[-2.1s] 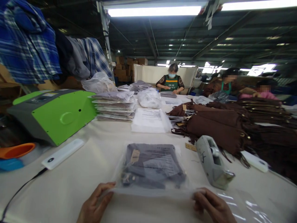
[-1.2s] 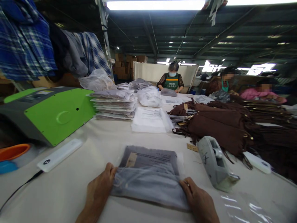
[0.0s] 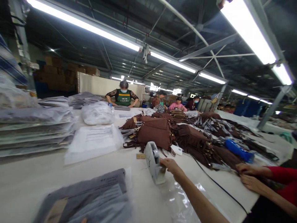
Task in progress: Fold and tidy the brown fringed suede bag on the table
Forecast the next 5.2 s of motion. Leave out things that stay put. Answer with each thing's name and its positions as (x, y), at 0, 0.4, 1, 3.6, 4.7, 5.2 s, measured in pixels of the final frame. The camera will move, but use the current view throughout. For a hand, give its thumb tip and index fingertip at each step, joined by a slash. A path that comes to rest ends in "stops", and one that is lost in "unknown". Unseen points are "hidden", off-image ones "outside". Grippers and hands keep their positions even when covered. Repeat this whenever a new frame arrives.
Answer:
bag packed in translucent plastic sleeve: hidden hidden outside outside (85, 221) (88, 216)

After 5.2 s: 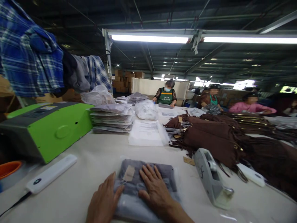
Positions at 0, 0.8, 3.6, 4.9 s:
brown fringed suede bag: (210, 140) (210, 140) (206, 138) (206, 133)
left hand: (119, 185)/(115, 174) (128, 166)/(133, 169) unknown
right hand: (138, 192)/(139, 170) (148, 194)/(140, 179) (211, 132)/(209, 132) (206, 125)/(205, 124)

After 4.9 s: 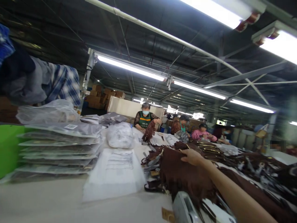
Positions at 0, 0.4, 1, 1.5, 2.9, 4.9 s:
brown fringed suede bag: (185, 172) (174, 206) outside outside outside outside
right hand: (184, 160)/(183, 159) (169, 177)/(172, 176) outside (162, 213)/(155, 211) outside unknown

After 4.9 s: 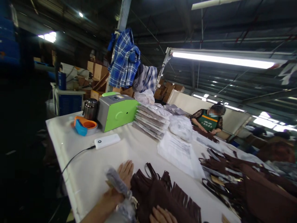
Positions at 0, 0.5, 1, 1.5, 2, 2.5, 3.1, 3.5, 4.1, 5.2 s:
brown fringed suede bag: (160, 199) (170, 214) outside outside outside (183, 222) (174, 215) outside outside outside
left hand: (133, 177)/(133, 166) (96, 173)/(99, 165) (101, 222)/(109, 215) (98, 220)/(108, 209) outside (136, 170)/(134, 171) (131, 179)/(137, 174) (170, 218)/(171, 208) (159, 207)/(155, 183) (165, 185)/(166, 189)

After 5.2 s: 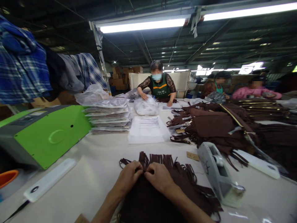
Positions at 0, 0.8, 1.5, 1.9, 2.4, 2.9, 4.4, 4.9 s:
brown fringed suede bag: (155, 195) (166, 197) (153, 187) (150, 177) (148, 178) (145, 179) hidden hidden
loose brown cardboard tag: (193, 156) (193, 156) (193, 156) (193, 156) (193, 156) (193, 156) (187, 152) hidden
left hand: (139, 170)/(142, 172) (146, 184)/(149, 184) (157, 213)/(164, 188) (156, 192)/(167, 186) unknown
right hand: (148, 173)/(147, 175) (205, 204)/(208, 214) (191, 206)/(188, 208) (194, 218)/(186, 219) unknown

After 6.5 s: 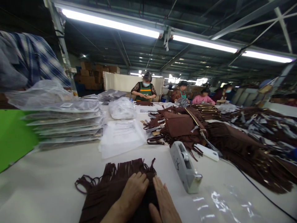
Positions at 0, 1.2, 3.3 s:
brown fringed suede bag: (118, 195) (120, 189) (118, 197)
left hand: (144, 185)/(146, 186) (131, 175)/(132, 179) (83, 209)/(88, 202)
right hand: (153, 201)/(155, 179) (132, 191)/(128, 181) (131, 201)/(124, 194)

